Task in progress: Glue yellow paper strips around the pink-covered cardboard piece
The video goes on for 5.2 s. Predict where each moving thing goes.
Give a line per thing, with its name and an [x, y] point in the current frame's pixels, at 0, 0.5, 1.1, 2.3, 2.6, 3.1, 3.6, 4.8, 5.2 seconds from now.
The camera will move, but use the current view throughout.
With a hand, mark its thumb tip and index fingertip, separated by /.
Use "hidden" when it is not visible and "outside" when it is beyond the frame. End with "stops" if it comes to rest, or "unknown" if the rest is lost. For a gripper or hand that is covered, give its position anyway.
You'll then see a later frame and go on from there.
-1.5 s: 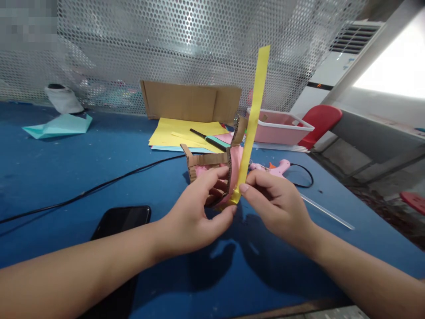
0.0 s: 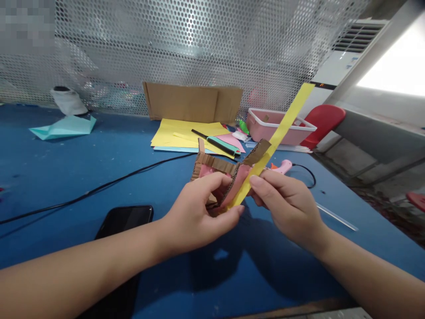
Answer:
pink-covered cardboard piece: [226, 173] [225, 172] [217, 151] [166, 124] [171, 124] [197, 77] [203, 82] [240, 119] [238, 115]
yellow paper strip: [274, 144] [272, 144] [224, 101] [159, 123] [171, 116] [202, 63] [179, 31] [219, 91] [227, 94]
left hand: [244, 210]/[239, 199] [242, 209]/[247, 178] [223, 160]/[222, 143] [131, 94]/[136, 97] [136, 93]/[138, 93] [155, 25]/[158, 38] [164, 49]/[173, 28] [211, 105]/[224, 87] [205, 108]/[214, 94]
right hand: [252, 177]/[264, 204] [250, 177]/[262, 202] [272, 161]/[257, 180] [280, 154]/[278, 152] [232, 182]/[227, 181] [221, 128]/[220, 139] [226, 129]/[227, 141] [290, 102]/[270, 117] [236, 153]/[270, 100]

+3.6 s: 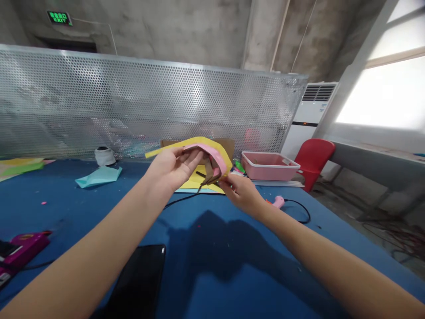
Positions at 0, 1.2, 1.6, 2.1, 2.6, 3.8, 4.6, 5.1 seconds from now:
pink-covered cardboard piece: [206, 159] [228, 178] [228, 173] [231, 170] stops
yellow paper strip: [194, 141] [214, 164] [220, 162] [227, 164] [225, 162] [228, 143] [228, 144] [227, 141]
left hand: [187, 150]/[191, 140] [211, 169]/[217, 160] [208, 170]/[213, 160] [213, 173]/[220, 173] [212, 164]/[220, 162] [242, 184]/[241, 184] stops
right hand: [221, 182]/[223, 189] [249, 173]/[245, 176] [228, 198]/[246, 163] [232, 190]/[253, 162] [230, 192]/[249, 164] [244, 184]/[249, 194] stops

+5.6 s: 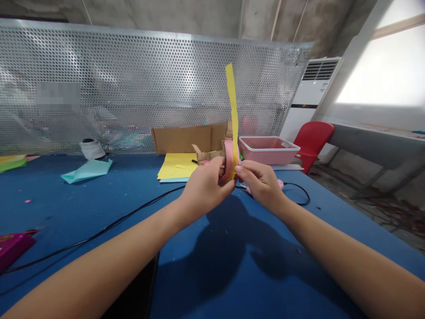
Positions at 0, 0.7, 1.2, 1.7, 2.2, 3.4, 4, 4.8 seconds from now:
pink-covered cardboard piece: [224, 159] [227, 158] [226, 157] [229, 159] [207, 147] [199, 151] [193, 148] [185, 144]
yellow paper strip: [234, 120] [257, 125] [251, 122] [260, 127] [193, 130] [175, 133] [165, 128] [150, 119]
pink hot glue gun: [280, 184] [280, 184] [280, 184] [280, 184] [280, 184] [226, 184] [214, 192] [214, 192]
left hand: [237, 183]/[233, 174] [243, 181]/[240, 170] [242, 177]/[238, 172] [244, 182]/[240, 176] [198, 137]/[199, 138] [197, 144]/[196, 140] unknown
right hand: [236, 168]/[242, 183] [243, 167]/[251, 180] [237, 167]/[245, 181] [240, 162]/[246, 180] [274, 184]/[262, 181] [231, 197]/[226, 179] [227, 197]/[221, 188] [223, 198]/[222, 190]

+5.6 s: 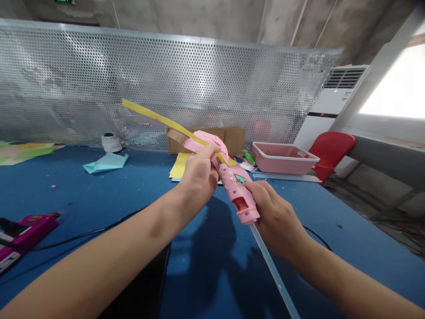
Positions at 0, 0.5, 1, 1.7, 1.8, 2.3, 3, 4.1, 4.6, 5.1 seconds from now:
pink-covered cardboard piece: [207, 144] [203, 142] [202, 142] [200, 140] [201, 140] [201, 140] [200, 142] [206, 145] [242, 175] [240, 182]
yellow paper strip: [175, 126] [170, 125] [166, 126] [165, 123] [165, 123] [166, 123] [167, 126] [191, 116] [263, 150] [263, 162]
pink hot glue gun: [238, 192] [239, 192] [240, 191] [241, 192] [242, 192] [242, 192] [241, 192] [267, 173] [294, 168] [285, 172]
right hand: [244, 199]/[242, 192] [244, 201]/[244, 196] [245, 200]/[249, 202] [246, 204]/[245, 198] [246, 203]/[249, 201] [245, 202]/[242, 191] [245, 202]/[242, 189] [260, 185]/[259, 176] [258, 174]/[259, 175] [257, 176]/[259, 173]

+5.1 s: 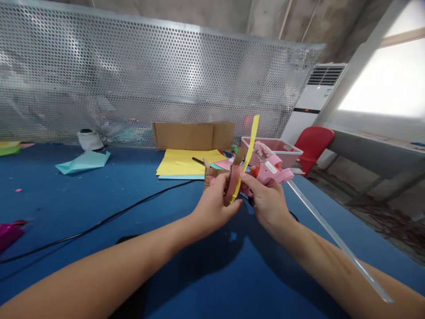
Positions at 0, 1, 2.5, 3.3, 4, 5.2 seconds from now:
pink-covered cardboard piece: [226, 178] [223, 178] [203, 181] [204, 185] [199, 186] [185, 178]
yellow paper strip: [248, 158] [245, 156] [240, 170] [234, 176] [236, 175] [219, 170]
pink hot glue gun: [269, 167] [268, 168] [249, 183] [248, 182] [243, 180] [287, 155]
left hand: [242, 201]/[239, 179] [235, 193]/[233, 184] [209, 203]/[211, 183] [212, 207]/[217, 186] [209, 206]/[216, 186] [196, 192]/[199, 182]
right hand: [242, 172]/[244, 169] [239, 173]/[242, 172] [222, 186]/[230, 186] [221, 187]/[227, 190] [219, 189]/[222, 192] [275, 173]/[275, 166]

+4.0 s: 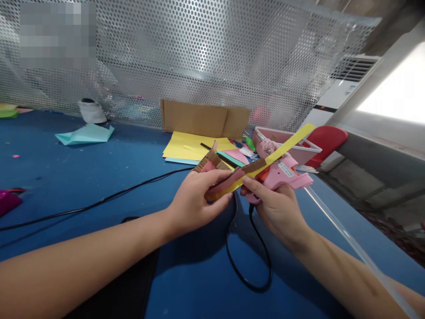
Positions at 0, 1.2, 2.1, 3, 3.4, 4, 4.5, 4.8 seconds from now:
pink-covered cardboard piece: [218, 171] [200, 160] [205, 167] [204, 168] [203, 168] [203, 167] stops
yellow paper strip: [268, 161] [243, 155] [251, 173] [254, 173] [252, 173] [252, 173] [252, 172] [249, 168]
pink hot glue gun: [278, 168] [341, 143] hidden [250, 200] [253, 194] stops
left hand: [229, 194]/[239, 173] [213, 177]/[216, 166] [217, 187]/[220, 176] [218, 192]/[224, 177] [216, 189]/[221, 176] [216, 188]/[220, 177] [217, 187]/[220, 177] [215, 185]/[218, 174]
right hand: [244, 176]/[245, 181] [317, 164]/[319, 155] unknown

